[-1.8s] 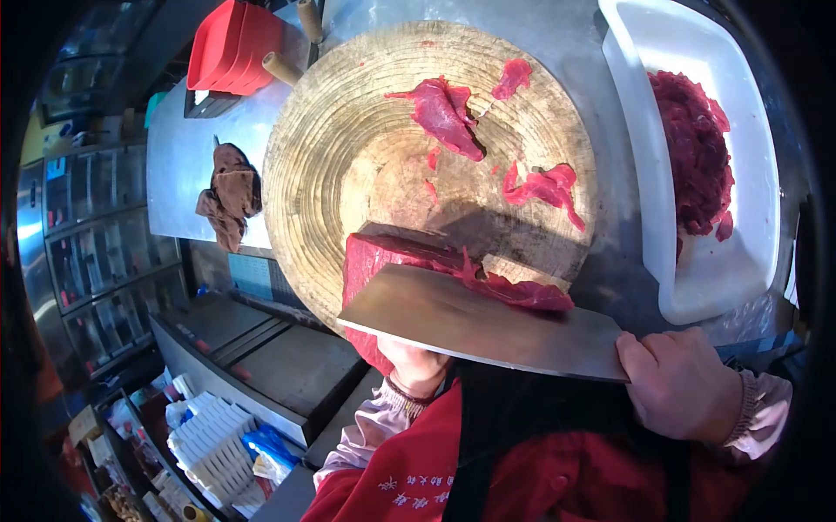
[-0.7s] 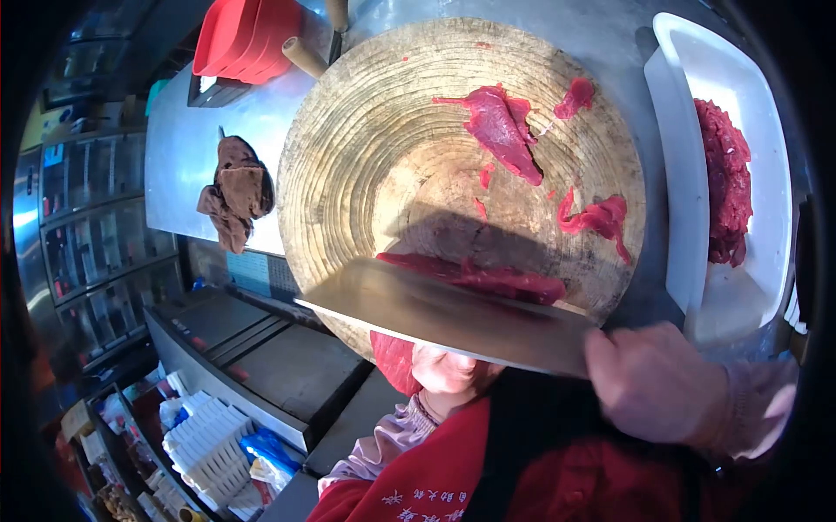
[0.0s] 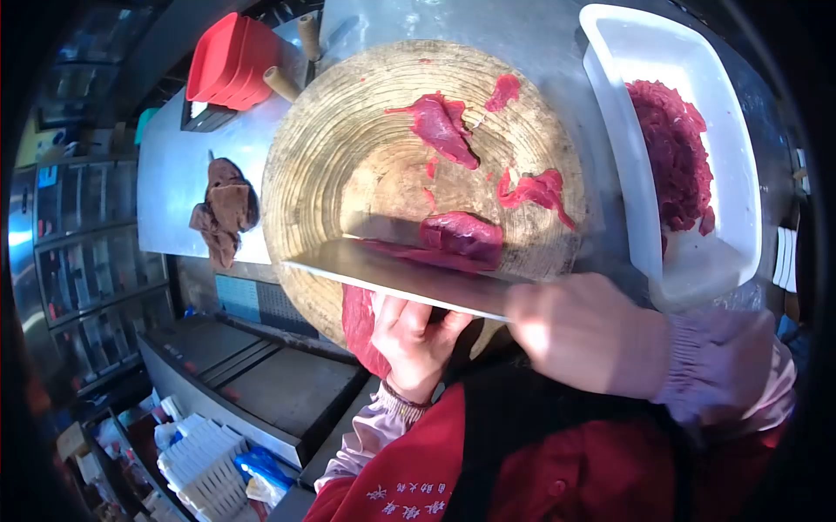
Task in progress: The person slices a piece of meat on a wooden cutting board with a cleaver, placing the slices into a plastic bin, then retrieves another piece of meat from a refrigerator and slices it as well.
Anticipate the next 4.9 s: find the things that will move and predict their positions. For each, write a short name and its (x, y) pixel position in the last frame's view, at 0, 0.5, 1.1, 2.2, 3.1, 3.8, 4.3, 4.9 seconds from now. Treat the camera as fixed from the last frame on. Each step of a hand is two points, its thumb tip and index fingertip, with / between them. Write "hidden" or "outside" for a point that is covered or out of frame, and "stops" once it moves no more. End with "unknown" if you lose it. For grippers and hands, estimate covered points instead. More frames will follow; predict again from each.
steel cleaver: (405, 279) (466, 313) (398, 298) (456, 287) (452, 316) (375, 280) (391, 276) (471, 318)
block of raw red meat: (363, 311) (381, 265) (367, 333) (362, 310) (363, 269) (359, 321) (360, 314) (371, 270)
left hand: (465, 297)/(443, 278) (452, 315)/(436, 300) (413, 325)/(418, 302) (456, 296)/(441, 279) (419, 329)/(418, 311) (464, 300)/(443, 284) (460, 302)/(441, 282) (432, 315)/(412, 296)
right hand: (530, 337)/(528, 319) (622, 350)/(618, 330) (558, 326)/(548, 299) (583, 327)/(586, 320) (610, 336)/(594, 299) (527, 318)/(527, 305) (521, 333)/(524, 316) (623, 349)/(622, 330)

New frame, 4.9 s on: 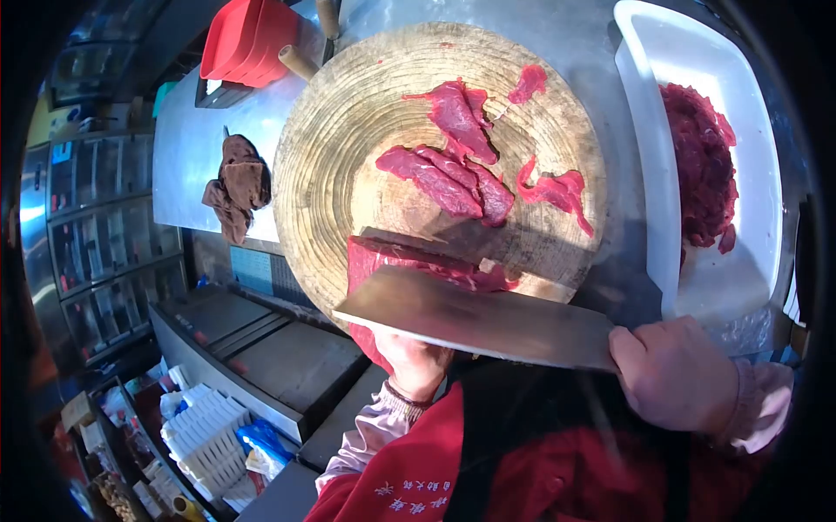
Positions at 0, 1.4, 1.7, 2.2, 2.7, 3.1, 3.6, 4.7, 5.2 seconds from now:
steel cleaver: (477, 320) (336, 268) (456, 278) (477, 324) (399, 297) (378, 288) (316, 265) (410, 300) (348, 279)
block of raw red meat: (379, 261) (355, 310) (362, 290) (371, 269) (360, 334) (358, 327) (356, 312) (353, 330) (355, 323)
left hand: (438, 312)/(419, 291) (457, 309)/(437, 282) (452, 299)/(438, 283) (453, 323)/(435, 303) (451, 302)/(429, 294) (461, 311)/(435, 289) (445, 306)/(427, 282) (404, 319)/(406, 299) (458, 303)/(438, 287)
right hand: (627, 371)/(628, 351) (457, 331)/(452, 313) (595, 331)/(607, 329) (623, 375)/(626, 356) (554, 338)/(558, 323) (528, 326)/(534, 316) (424, 331)/(426, 311) (564, 343)/(567, 326) (497, 330)/(497, 309)

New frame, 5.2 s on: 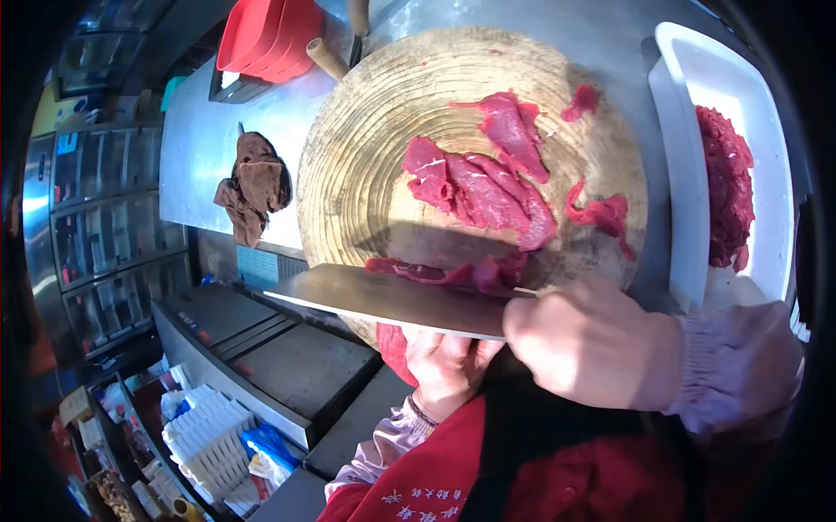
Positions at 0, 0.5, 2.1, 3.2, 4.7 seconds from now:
steel cleaver: (395, 300) (366, 297) (462, 325) (504, 251) (383, 306)
block of raw red meat: (393, 343) (390, 338) (388, 349) (409, 302) (378, 274)
left hand: (500, 323)/(484, 308) (458, 327)/(450, 301) (486, 325)/(461, 305) (482, 330)/(467, 316) (465, 336)/(433, 304)
right hand: (549, 355)/(551, 334) (469, 353)/(465, 346) (606, 365)/(611, 354) (636, 345)/(644, 339) (533, 357)/(531, 336)

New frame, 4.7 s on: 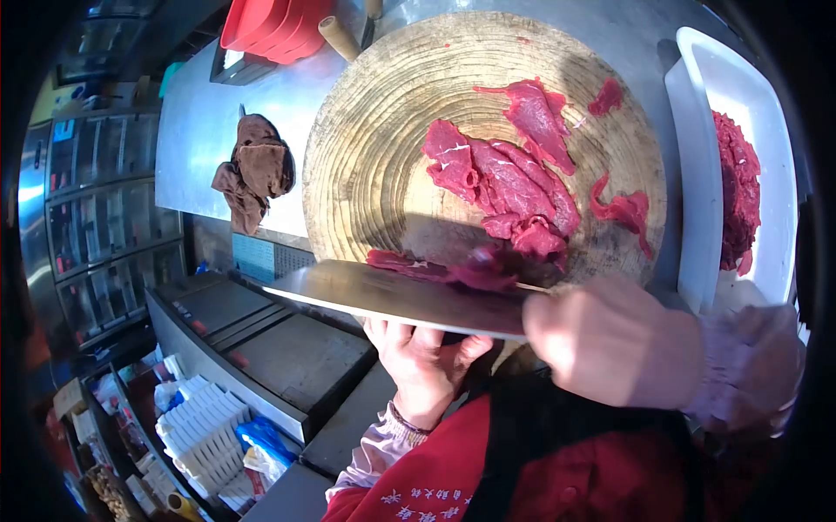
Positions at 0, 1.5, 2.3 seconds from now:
steel cleaver: (402, 299) (510, 337) (383, 301)
block of raw red meat: (392, 264) (404, 276) (382, 265)
left hand: (483, 332)/(450, 297) (447, 326)/(445, 317) (452, 320)/(437, 308)
right hand: (561, 355)/(561, 333) (653, 378)/(654, 358) (535, 354)/(534, 337)

